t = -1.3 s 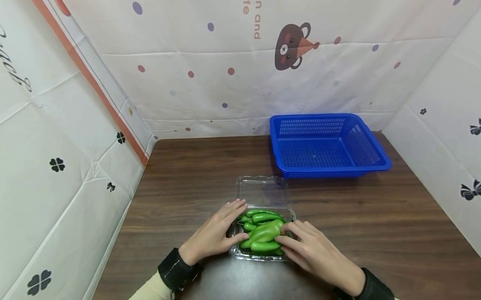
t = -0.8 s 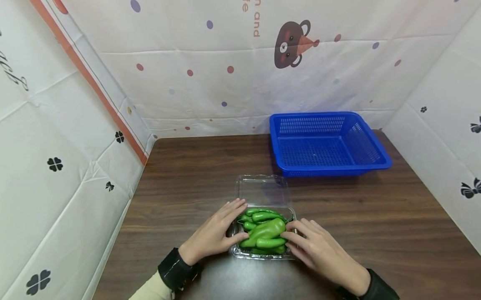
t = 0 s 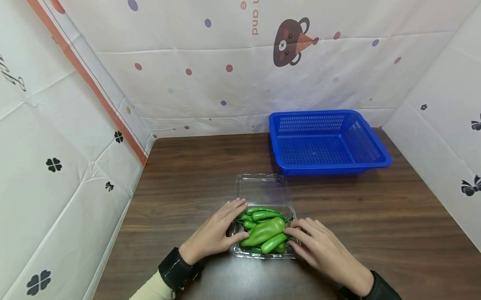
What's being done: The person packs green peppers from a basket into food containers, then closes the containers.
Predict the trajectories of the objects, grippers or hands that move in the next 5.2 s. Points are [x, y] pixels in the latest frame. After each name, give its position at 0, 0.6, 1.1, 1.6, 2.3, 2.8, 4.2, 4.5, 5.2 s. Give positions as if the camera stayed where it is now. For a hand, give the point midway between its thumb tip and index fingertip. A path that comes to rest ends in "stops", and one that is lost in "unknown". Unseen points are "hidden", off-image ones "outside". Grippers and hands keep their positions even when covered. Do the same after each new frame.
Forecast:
clear plastic clamshell container: [264, 219] [264, 219] [264, 219] [265, 220] [257, 219] [257, 220] [259, 236] stops
slim green pepper: [275, 242] [267, 253] stops
right hand: [288, 239] [293, 208] [294, 191] [289, 194] [281, 194] [283, 197] [299, 222] [297, 240] [292, 268]

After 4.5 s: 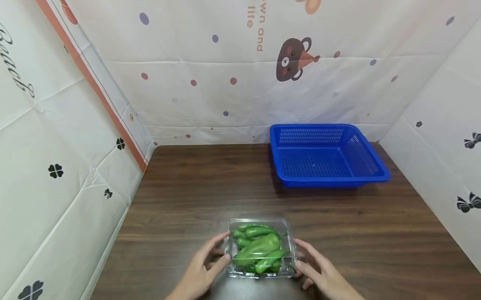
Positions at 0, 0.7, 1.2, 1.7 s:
right hand: [298, 252] [292, 281] stops

